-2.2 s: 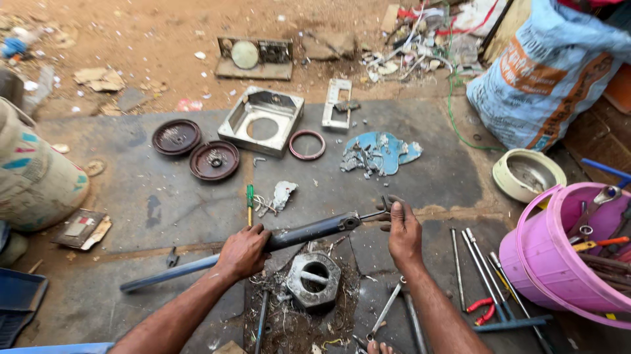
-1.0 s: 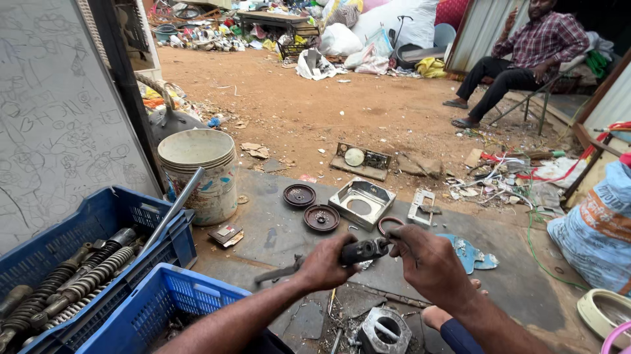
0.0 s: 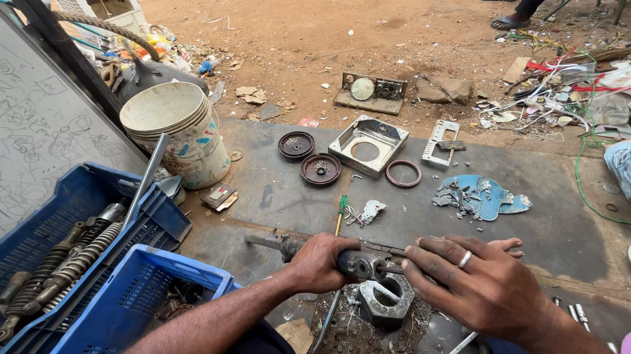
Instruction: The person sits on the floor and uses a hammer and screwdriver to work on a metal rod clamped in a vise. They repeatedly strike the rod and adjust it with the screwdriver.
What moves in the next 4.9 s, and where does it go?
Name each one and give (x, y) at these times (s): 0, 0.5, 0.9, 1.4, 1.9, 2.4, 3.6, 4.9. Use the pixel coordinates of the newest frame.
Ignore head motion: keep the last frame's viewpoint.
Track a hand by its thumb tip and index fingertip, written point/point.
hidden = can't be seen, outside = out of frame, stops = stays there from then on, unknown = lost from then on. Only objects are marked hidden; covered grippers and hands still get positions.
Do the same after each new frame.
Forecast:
dark motorcycle fork tube with steel rod: (320, 257) (328, 256) (330, 258) (329, 262) (332, 263) (327, 266) stops
L-shaped hex key: (398, 270) (407, 278) (417, 284) (410, 286) (427, 290) (420, 291) (450, 297) (426, 304)
left hand: (362, 278)/(353, 264) (368, 280)/(358, 265) (371, 283)/(360, 265) (370, 287)/(363, 269) (373, 290)/(365, 271) (373, 296)/(371, 270) (375, 302)/(374, 280) (372, 304)/(370, 284)
right hand: (436, 291)/(415, 264) (419, 288)/(427, 271) (441, 321)/(436, 282) (460, 321)/(426, 281) (438, 303)/(459, 275) (455, 328)/(428, 299) (478, 298)/(484, 272) (445, 318)/(440, 296)

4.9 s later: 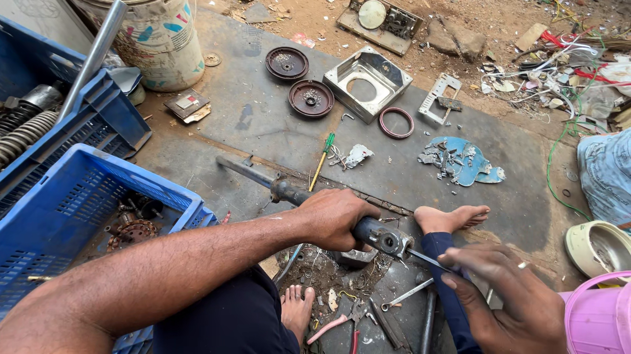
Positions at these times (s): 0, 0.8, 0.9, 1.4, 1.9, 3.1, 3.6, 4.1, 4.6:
L-shaped hex key: (434, 263) (433, 259) (431, 257) (423, 267) (417, 265) (423, 268) (423, 270) (427, 267) (432, 272)
right hand: (449, 278)/(453, 258) (471, 291)/(456, 257) (475, 289)/(454, 257) (434, 280)/(441, 253) (428, 302)/(428, 290) (438, 308)/(431, 300) (439, 285)/(434, 278) (436, 283)/(451, 252) (453, 298)/(453, 298)

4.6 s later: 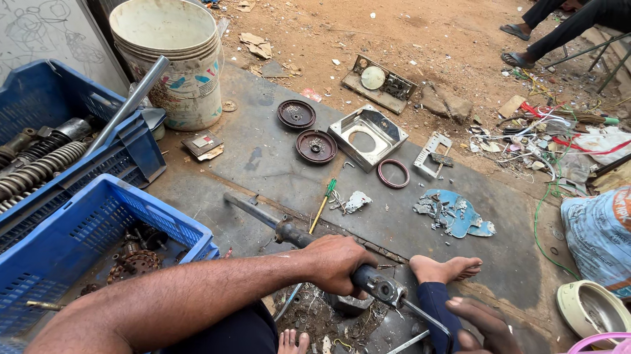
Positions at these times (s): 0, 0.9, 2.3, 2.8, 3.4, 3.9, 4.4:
L-shaped hex key: (430, 319) (441, 318) (444, 320) (441, 323) (443, 330) (465, 335) (465, 338)
right hand: (451, 347)/(450, 347) (463, 324)/(467, 301) (456, 329)/(476, 302) (453, 343)/(454, 315) (444, 338)/(438, 324) (473, 332)/(463, 328) (491, 329)/(468, 323)

